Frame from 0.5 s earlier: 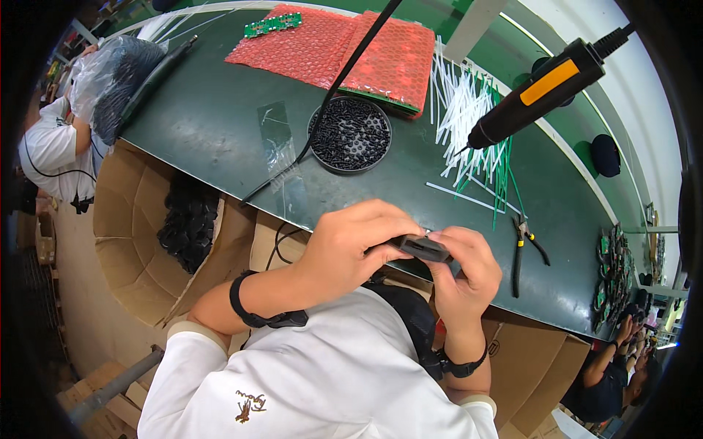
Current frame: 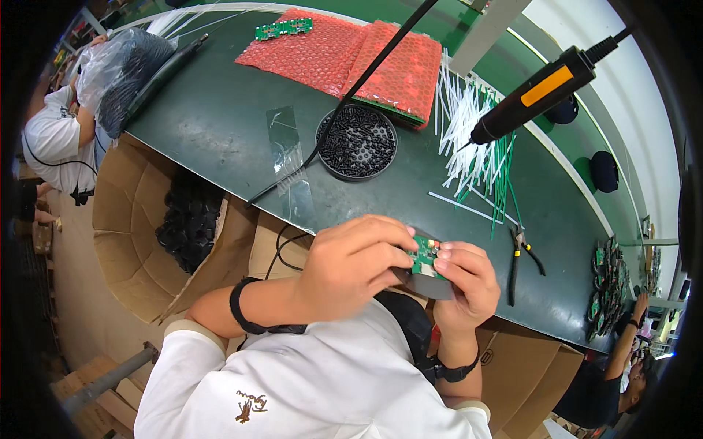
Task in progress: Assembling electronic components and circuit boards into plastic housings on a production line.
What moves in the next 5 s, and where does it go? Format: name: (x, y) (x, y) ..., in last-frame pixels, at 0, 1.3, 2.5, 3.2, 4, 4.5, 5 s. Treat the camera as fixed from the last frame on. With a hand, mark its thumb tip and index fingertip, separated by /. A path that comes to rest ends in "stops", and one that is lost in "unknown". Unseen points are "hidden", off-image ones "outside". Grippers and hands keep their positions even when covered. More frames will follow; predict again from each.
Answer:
round black plastic housing: (428, 274) (416, 233) (415, 235) (417, 249) (423, 269) stops
small green circuit board: (426, 257) (415, 228) (416, 231) hidden hidden hidden hidden
left hand: (400, 270)/(400, 259) (390, 257)/(409, 236) (393, 267)/(410, 236) (405, 263)/(408, 234) (407, 267)/(425, 245) stops
right hand: (432, 265)/(435, 261) (436, 256)/(429, 237) (420, 251)/(429, 231) (420, 260)/(434, 243) (424, 272)/(434, 254) (422, 269)/(434, 253) (414, 271)/(428, 254)

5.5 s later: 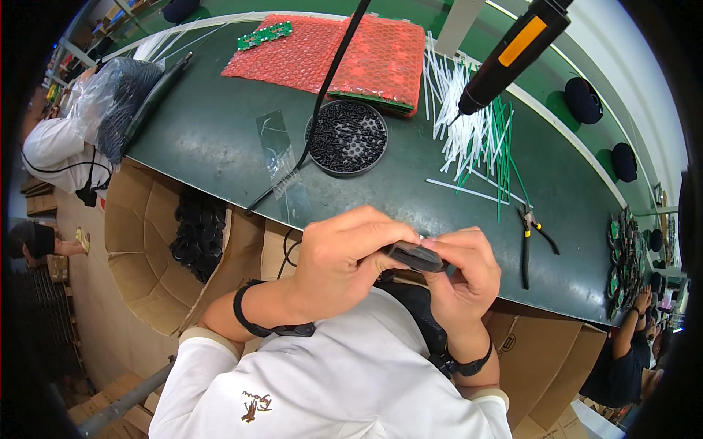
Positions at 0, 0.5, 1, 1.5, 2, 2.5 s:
round black plastic housing: (416, 256) (416, 246) (417, 249) (418, 250) (424, 229) (423, 228)
left hand: (402, 259)/(409, 234) (411, 260)/(412, 231) (416, 261)/(410, 233) (412, 262)/(417, 234) (401, 267)/(413, 242) (398, 274)/(408, 249)
right hand: (418, 258)/(428, 243) (425, 250)/(429, 238) (415, 258)/(431, 246) (418, 257)/(431, 246) (444, 256)/(433, 236) (433, 240)/(440, 221)

